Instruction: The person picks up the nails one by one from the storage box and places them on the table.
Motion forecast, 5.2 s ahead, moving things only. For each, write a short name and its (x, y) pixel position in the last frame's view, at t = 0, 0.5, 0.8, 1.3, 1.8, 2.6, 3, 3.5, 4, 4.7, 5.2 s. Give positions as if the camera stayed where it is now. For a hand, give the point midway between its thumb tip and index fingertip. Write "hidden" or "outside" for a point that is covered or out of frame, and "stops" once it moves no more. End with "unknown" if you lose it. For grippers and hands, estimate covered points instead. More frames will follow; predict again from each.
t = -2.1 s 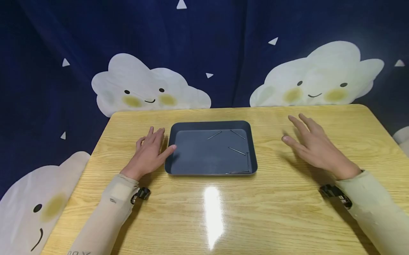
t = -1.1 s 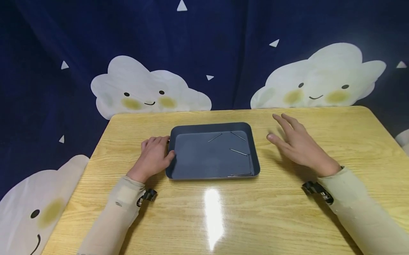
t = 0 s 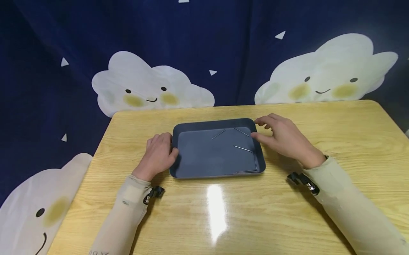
thin metal nail: (243, 149) (243, 149) (243, 149) (243, 149) (239, 147) (240, 147) (239, 148) (237, 151) stops
right hand: (255, 129) (245, 133) (242, 138) (242, 143) (245, 149) (246, 150) (246, 151) (244, 152) (242, 153) (247, 154) (244, 152)

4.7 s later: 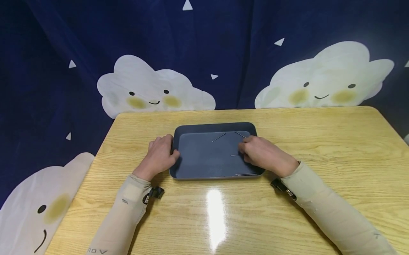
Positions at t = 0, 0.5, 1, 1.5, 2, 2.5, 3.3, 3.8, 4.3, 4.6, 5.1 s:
thin metal nail: (237, 155) (236, 155) (235, 155) (235, 156) (234, 155) (233, 155) (234, 151) (239, 143) (244, 137) (245, 135) (247, 130)
right hand: (247, 156) (243, 155) (243, 155) (245, 154) (244, 154) (244, 155) (244, 152) (247, 146) (252, 141) (254, 140) (258, 136)

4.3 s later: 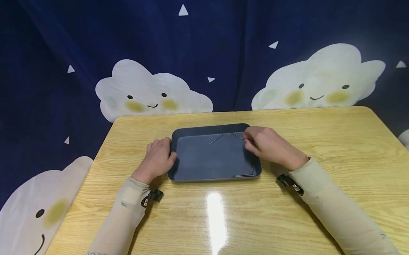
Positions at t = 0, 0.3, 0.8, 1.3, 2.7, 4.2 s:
thin metal nail: (241, 138) (242, 136) (244, 131) (249, 127) (255, 125) (256, 130)
right hand: (249, 142) (251, 141) (254, 137) (257, 132) (263, 131) (262, 136)

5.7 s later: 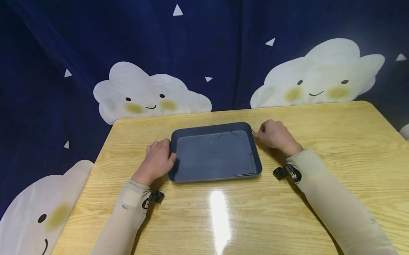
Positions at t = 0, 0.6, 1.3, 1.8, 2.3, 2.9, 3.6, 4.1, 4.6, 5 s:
right hand: (260, 137) (262, 132) (261, 128) (254, 130) (247, 139) (244, 149) (247, 153) stops

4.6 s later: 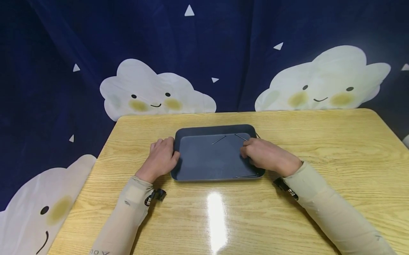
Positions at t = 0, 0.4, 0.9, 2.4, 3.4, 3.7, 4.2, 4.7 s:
right hand: (250, 157) (250, 157) (252, 157) (249, 154) (249, 153) (245, 148) (245, 150) (247, 154)

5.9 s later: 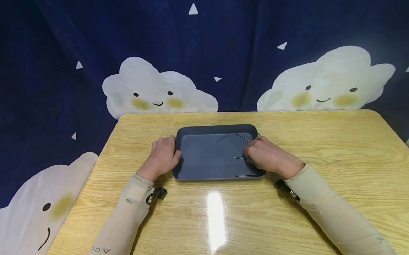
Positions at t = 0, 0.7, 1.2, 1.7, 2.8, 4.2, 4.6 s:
thin metal nail: (241, 158) (241, 159) (239, 159) (240, 155) (257, 138) (262, 131) (264, 129)
right hand: (251, 157) (251, 158) (249, 159) (249, 155) (264, 140) (272, 135) (273, 134)

